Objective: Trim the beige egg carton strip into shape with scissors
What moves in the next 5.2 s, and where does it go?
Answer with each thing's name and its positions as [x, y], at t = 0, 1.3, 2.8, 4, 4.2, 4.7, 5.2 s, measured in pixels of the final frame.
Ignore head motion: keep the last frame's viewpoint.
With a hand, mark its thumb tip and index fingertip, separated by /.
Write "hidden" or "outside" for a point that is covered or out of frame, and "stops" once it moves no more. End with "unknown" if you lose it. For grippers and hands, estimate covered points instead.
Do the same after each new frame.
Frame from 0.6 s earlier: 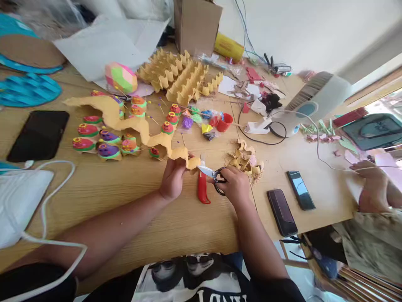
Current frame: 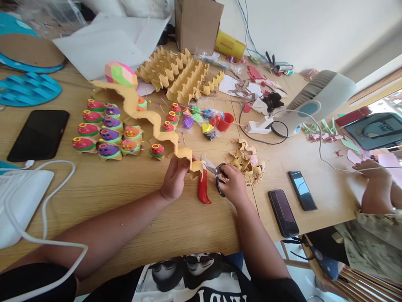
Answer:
beige egg carton strip: [161, 131] [180, 127] [182, 130] [200, 125] [200, 124] [197, 126] [203, 127]
black-handled scissors: [216, 173] [213, 176] [224, 170] [215, 172] stops
left hand: [189, 161]/[190, 159] [193, 160]/[192, 161] [197, 163]/[196, 163] [198, 164]/[193, 152] [195, 165]/[191, 148] [204, 170]/[191, 153] [205, 171]/[193, 154]
right hand: [210, 176]/[218, 177] [211, 176]/[218, 178] [216, 170]/[223, 171] [213, 178]/[222, 181] stops

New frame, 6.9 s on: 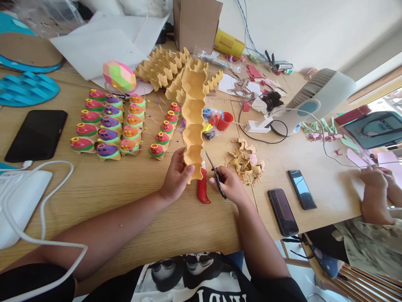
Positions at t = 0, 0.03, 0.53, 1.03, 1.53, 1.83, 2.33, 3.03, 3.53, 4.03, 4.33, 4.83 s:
beige egg carton strip: [194, 122] [194, 123] [203, 127] [226, 194] [219, 181] [205, 184] [189, 181] [191, 174] stops
black-handled scissors: [216, 174] [216, 174] [226, 165] [228, 164] [240, 164] [231, 169] [222, 176] [214, 180] [214, 179] [214, 179] [213, 179] [216, 176]
left hand: [193, 165]/[189, 149] [193, 165]/[189, 149] [204, 171]/[196, 151] [199, 170]/[207, 163] [202, 172]/[199, 152] [204, 169]/[198, 152] [195, 159]/[198, 154] [192, 154]/[190, 148] stops
right hand: [207, 179]/[220, 182] [208, 178]/[219, 181] [224, 165]/[217, 173] [229, 164]/[220, 176] [220, 170]/[227, 168] [211, 182]/[216, 176] [216, 184]/[217, 185] [204, 184]/[218, 189] [203, 183]/[217, 188] [204, 184]/[218, 188] [203, 185]/[218, 189] [207, 179]/[218, 185]

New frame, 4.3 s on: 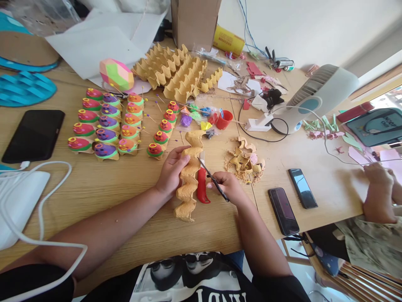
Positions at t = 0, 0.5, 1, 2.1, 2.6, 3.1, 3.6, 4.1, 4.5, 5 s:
beige egg carton strip: [190, 174] [190, 175] [192, 175] [199, 187] [198, 187] [198, 183] [193, 181] stops
black-handled scissors: [213, 179] [216, 176] [216, 175] [232, 164] [234, 162] [235, 161] [217, 166] stops
left hand: [190, 154]/[189, 149] [191, 155]/[190, 150] [191, 156]/[189, 150] [207, 169]/[204, 161] [205, 168]/[203, 160] [202, 165]/[200, 157] [195, 158]/[195, 153] stops
right hand: [203, 185]/[218, 188] [207, 179]/[217, 185] [206, 185]/[215, 186] [212, 170]/[219, 168] [217, 166]/[224, 167] [222, 162]/[228, 164] [211, 170]/[221, 175] [209, 173]/[219, 177] stops

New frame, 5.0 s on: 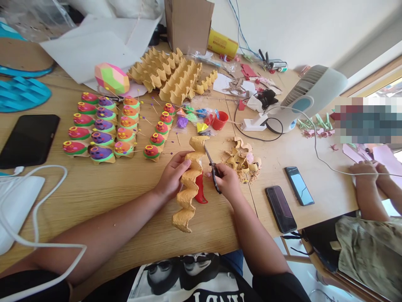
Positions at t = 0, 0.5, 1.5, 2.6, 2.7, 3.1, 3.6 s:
beige egg carton strip: [190, 182] [191, 183] [189, 179] [198, 179] [201, 177] [214, 163] [196, 140]
black-handled scissors: [214, 168] [214, 168] [218, 166] [221, 170] [227, 167] [238, 164] [213, 171]
right hand: [206, 174]/[217, 178] [206, 173]/[219, 178] [209, 169]/[214, 169] [204, 178]/[210, 174] [208, 176]/[214, 172] [219, 166]/[227, 165] [203, 177]/[213, 178]

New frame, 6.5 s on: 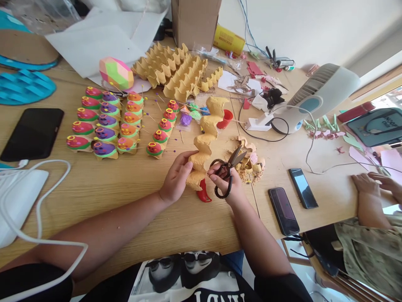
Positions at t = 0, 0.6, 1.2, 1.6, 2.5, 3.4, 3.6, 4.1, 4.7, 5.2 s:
beige egg carton strip: [205, 144] [209, 148] [212, 149] [218, 147] [221, 149] [206, 137] [203, 132] [195, 130] stops
black-handled scissors: [227, 169] [232, 165] [230, 164] [227, 164] [236, 162] [226, 162] [215, 166] [213, 169] [213, 167] [219, 167]
left hand: [191, 162]/[197, 153] [198, 165]/[200, 155] [204, 169]/[202, 156] [208, 174]/[204, 159] [213, 184]/[217, 162] [198, 164]/[202, 149] [198, 164]/[201, 147] [193, 157]/[197, 145] [193, 159]/[196, 142] [193, 158]/[195, 142]
right hand: [209, 176]/[214, 171] [215, 168]/[222, 166] [213, 169]/[219, 167] [213, 171]/[217, 168] [221, 166]/[225, 165] [213, 168]/[216, 164] [207, 174]/[211, 170] [207, 177]/[214, 173] [209, 173]/[217, 174] [209, 172]/[216, 175]

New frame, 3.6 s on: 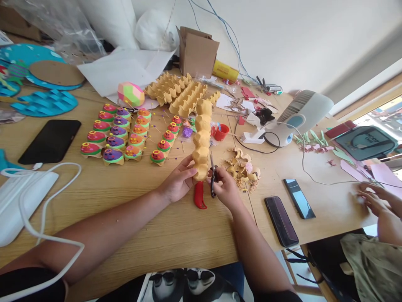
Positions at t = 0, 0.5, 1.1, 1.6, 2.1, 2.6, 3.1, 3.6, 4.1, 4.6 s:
beige egg carton strip: [202, 141] [196, 139] [195, 138] [195, 138] [184, 132] [182, 132] [181, 132] [181, 132] [182, 133] [191, 134]
left hand: [197, 168]/[200, 155] [192, 162]/[196, 153] [193, 164]/[196, 150] [192, 163]/[195, 150] [189, 162]/[189, 148] [187, 161]/[186, 146] [187, 160]/[186, 146] [188, 160]/[185, 145] [188, 161]/[186, 146] [192, 166]/[193, 151]
right hand: [205, 180]/[209, 176] [205, 183]/[212, 180] [207, 181]/[215, 181] [207, 178]/[214, 182] [207, 186]/[214, 186] [207, 187]/[215, 188] [208, 188]/[216, 190] [208, 187]/[217, 190] [211, 182]/[218, 185] [210, 175]/[219, 179]

